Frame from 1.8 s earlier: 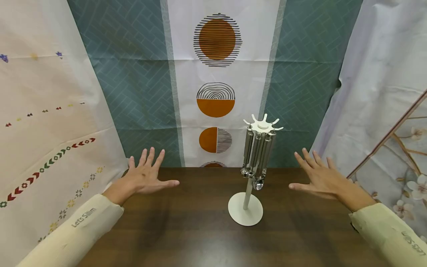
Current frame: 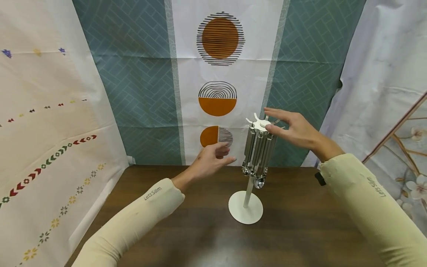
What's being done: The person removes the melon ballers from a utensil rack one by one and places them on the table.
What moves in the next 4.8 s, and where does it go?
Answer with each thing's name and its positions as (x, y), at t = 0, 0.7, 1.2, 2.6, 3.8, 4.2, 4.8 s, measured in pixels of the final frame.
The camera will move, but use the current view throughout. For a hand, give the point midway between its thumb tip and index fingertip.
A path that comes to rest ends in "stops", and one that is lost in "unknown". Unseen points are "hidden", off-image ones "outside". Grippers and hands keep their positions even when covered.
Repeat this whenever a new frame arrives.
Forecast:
small oval steel melon baller: hidden (248, 148) (249, 148) (229, 161) (224, 188) (225, 196) (226, 206)
left hand: (230, 150) (246, 142) (249, 144) (229, 158) (224, 184) (225, 193) (225, 204)

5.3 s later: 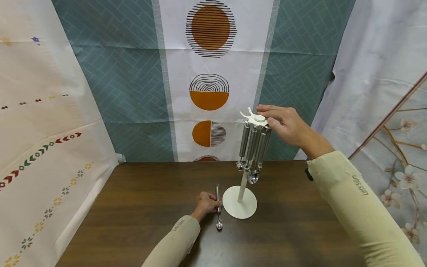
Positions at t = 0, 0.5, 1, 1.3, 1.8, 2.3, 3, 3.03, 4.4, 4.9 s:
round steel melon baller: hidden hidden hidden hidden (243, 145) (243, 146) (233, 140) (233, 140) (217, 155) (212, 162)
left hand: (218, 204) (218, 205) (218, 204) (220, 193) (229, 164) (241, 145) (233, 140) (232, 140) (216, 155) (213, 161)
right hand: (260, 115) (260, 115) (260, 115) (260, 115) (260, 116) (261, 117) (263, 119) (263, 120) (268, 120) (268, 121)

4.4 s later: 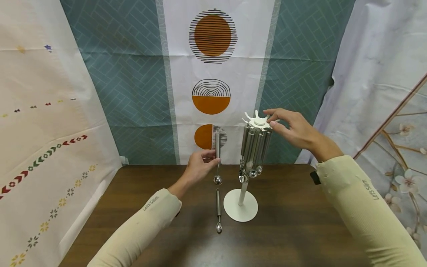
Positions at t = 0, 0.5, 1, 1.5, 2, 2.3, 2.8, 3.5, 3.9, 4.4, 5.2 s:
round steel melon baller: (218, 157) (213, 164) (210, 174) (208, 186) (208, 198) (209, 204) (208, 208) stops
left hand: (217, 157) (214, 163) (212, 171) (209, 184) (209, 196) (210, 201) (210, 206) (210, 209) (209, 207) (209, 203) (233, 155)

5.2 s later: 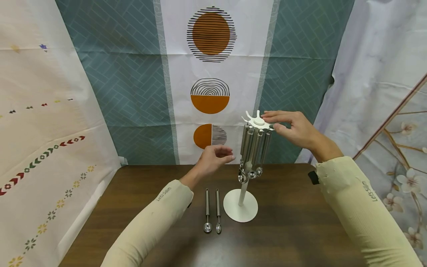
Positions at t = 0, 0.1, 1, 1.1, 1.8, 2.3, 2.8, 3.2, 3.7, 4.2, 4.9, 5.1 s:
fluted steel melon baller: (244, 148) (244, 148) (240, 143) (235, 141) (216, 161) (210, 172) (207, 183) (204, 189) (202, 197) (199, 203) (196, 207) (195, 208)
left hand: (232, 155) (235, 150) (238, 145) (234, 144) (214, 160) (209, 172) (205, 182) (203, 189) (200, 196) (198, 201) (195, 206) (195, 207)

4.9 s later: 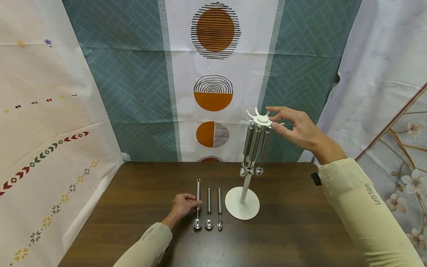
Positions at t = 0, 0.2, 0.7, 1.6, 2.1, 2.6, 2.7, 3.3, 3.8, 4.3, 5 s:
left hand: (197, 203) (197, 204) (198, 207) (197, 205) (204, 191) (216, 179) (219, 176) (231, 163) (243, 151) (249, 148) (241, 147)

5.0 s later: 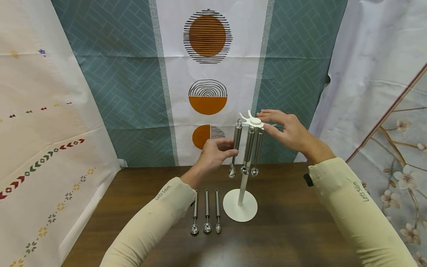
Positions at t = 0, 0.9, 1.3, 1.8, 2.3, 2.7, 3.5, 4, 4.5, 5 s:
large steel scoop: (236, 149) (218, 166) (210, 174) (200, 181) (190, 193) (186, 201) (183, 211) (183, 213) stops
left hand: (236, 148) (218, 164) (210, 169) (200, 177) (190, 187) (185, 195) (182, 206) (183, 208) (182, 209) (187, 196)

